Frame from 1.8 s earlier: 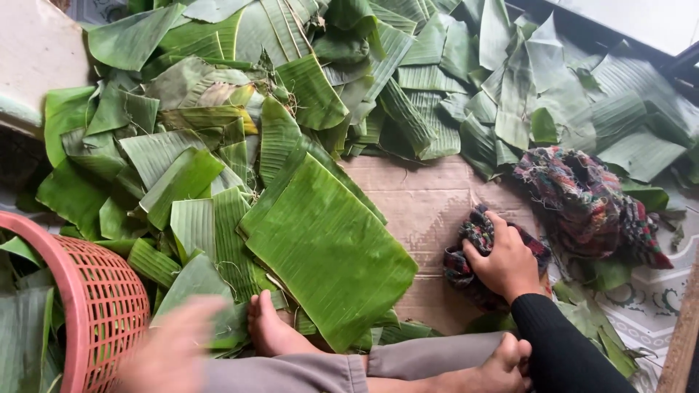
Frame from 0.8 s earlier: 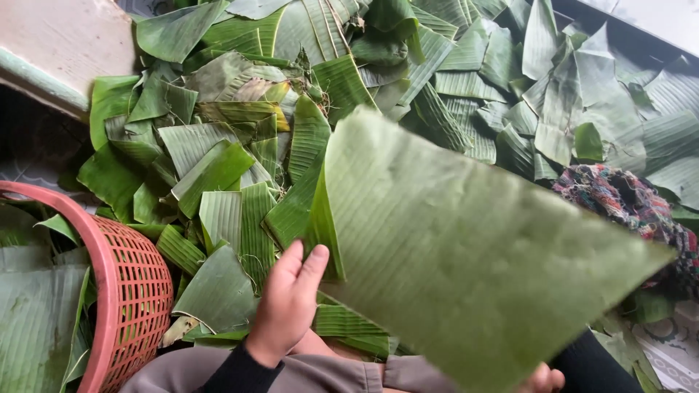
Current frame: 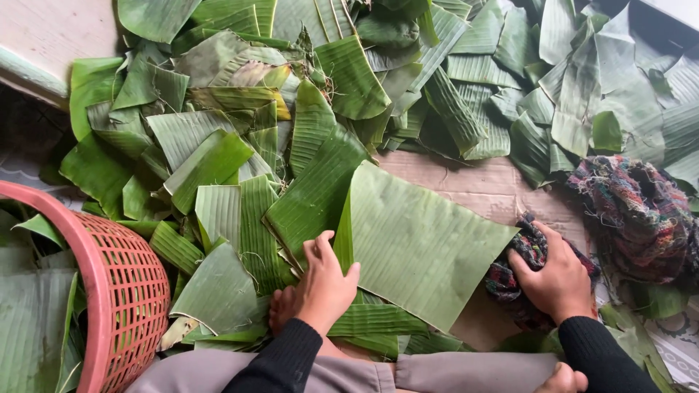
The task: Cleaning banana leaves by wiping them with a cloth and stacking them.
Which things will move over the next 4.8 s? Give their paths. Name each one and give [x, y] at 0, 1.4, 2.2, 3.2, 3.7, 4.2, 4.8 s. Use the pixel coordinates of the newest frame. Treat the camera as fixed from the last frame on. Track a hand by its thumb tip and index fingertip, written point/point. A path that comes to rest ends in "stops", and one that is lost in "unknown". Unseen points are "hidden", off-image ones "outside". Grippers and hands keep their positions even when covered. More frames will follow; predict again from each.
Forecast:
large trapezoid banana leaf piece: [421, 242] [434, 236] [442, 235] [438, 237] [440, 238] [439, 234] [435, 233]
left hand: [353, 266]/[328, 236] [346, 267]/[335, 278] [358, 269]/[347, 275] [362, 278]/[348, 285] [361, 276]/[353, 286] [354, 264]/[352, 280] [345, 267]/[346, 281]

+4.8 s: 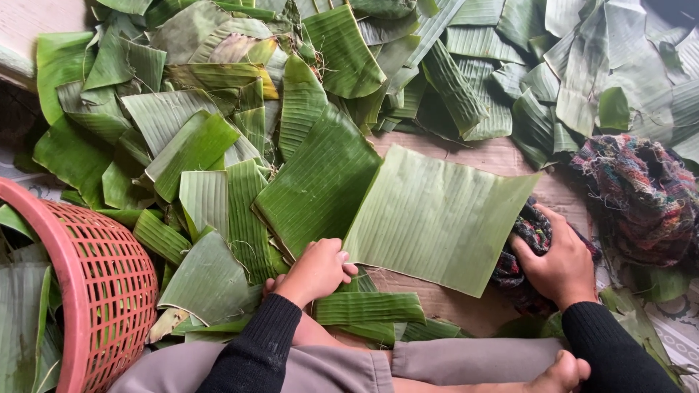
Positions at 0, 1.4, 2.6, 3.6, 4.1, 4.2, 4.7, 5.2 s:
large trapezoid banana leaf piece: [435, 218] [436, 216] [421, 221] [427, 215] [437, 217] stops
left hand: [342, 255]/[344, 269] [335, 243]/[342, 256] [279, 281]/[279, 278] [328, 237]/[326, 229] [353, 253]/[336, 258] [343, 252]/[335, 262] [358, 251]/[335, 248] [345, 247]/[348, 249]

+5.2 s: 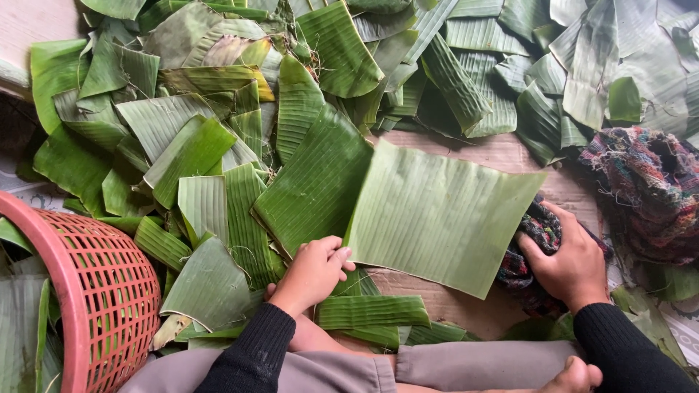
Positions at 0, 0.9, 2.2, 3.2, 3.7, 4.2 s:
dark multicolored wiping cloth: [540, 249] [540, 250] [399, 226] [550, 241] stops
large trapezoid banana leaf piece: [439, 216] [444, 217] [451, 233] [383, 176] [394, 194] [394, 195]
left hand: [344, 252]/[347, 254] [354, 259]/[339, 266] [344, 266]/[334, 294] [312, 237]/[317, 222] [365, 279]/[369, 265] [365, 278]/[369, 263]
right hand: [527, 241]/[550, 206] [528, 241]/[551, 205] [390, 237]/[383, 198] [537, 242]/[566, 206] stops

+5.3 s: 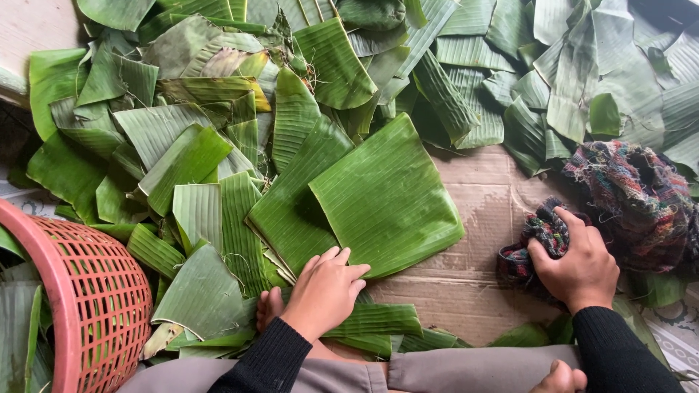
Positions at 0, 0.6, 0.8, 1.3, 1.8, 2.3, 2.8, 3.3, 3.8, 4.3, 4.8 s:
large trapezoid banana leaf piece: [388, 199] [388, 198] [388, 197] [392, 194] [390, 214] [390, 216] [392, 213] [399, 206] [401, 214] [400, 204] [406, 211]
left hand: [361, 282]/[363, 268] [361, 282]/[361, 265] [361, 283]/[360, 264] [359, 276]/[360, 255] [361, 293]/[357, 295] [358, 294]/[352, 293] [352, 285]/[352, 288] [362, 284]/[366, 277] [380, 302]/[367, 290] [357, 280]/[360, 288] [378, 300]/[370, 288]

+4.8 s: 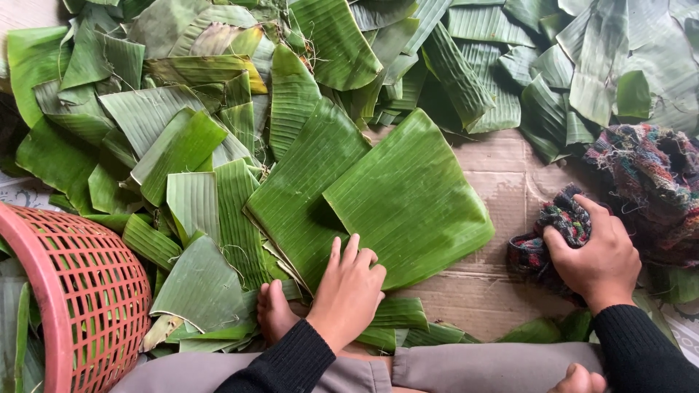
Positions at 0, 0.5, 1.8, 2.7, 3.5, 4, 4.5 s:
dark multicolored wiping cloth: [557, 236] [417, 183] [527, 237] stops
large trapezoid banana leaf piece: [408, 201] [395, 207] [65, 313] [39, 335] stops
large squarish banana leaf piece: [306, 188] [306, 188] [306, 188] [324, 184] [379, 219] [381, 221] [199, 135]
narrow green banana leaf piece: hidden hidden hidden hidden [338, 210] [341, 211] [304, 207]
left hand: [379, 292]/[371, 280] [381, 297]/[386, 279] [260, 290]/[256, 277] [312, 255]/[314, 235] [321, 254]/[297, 204] [321, 267]/[297, 217] [108, 192]/[105, 175]
right hand: [555, 233]/[583, 199] [406, 193]/[414, 158] [513, 235]/[534, 201] [512, 235]/[536, 202] [512, 232]/[535, 199] stops

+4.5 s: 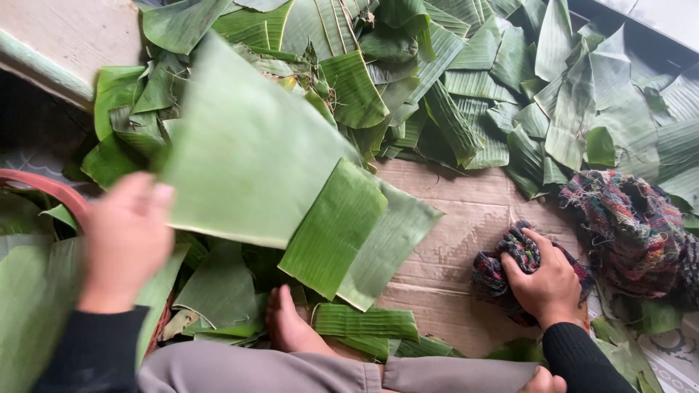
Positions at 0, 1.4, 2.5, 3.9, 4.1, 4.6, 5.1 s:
large squarish banana leaf piece: [249, 153] [413, 222] [414, 220] [419, 222] stops
left hand: [163, 196]/[162, 182] [343, 271]/[338, 288] [334, 265]/[335, 280] [339, 259]/[332, 284] [332, 257]/[341, 273] [341, 267]/[338, 281] [345, 271]/[346, 282]

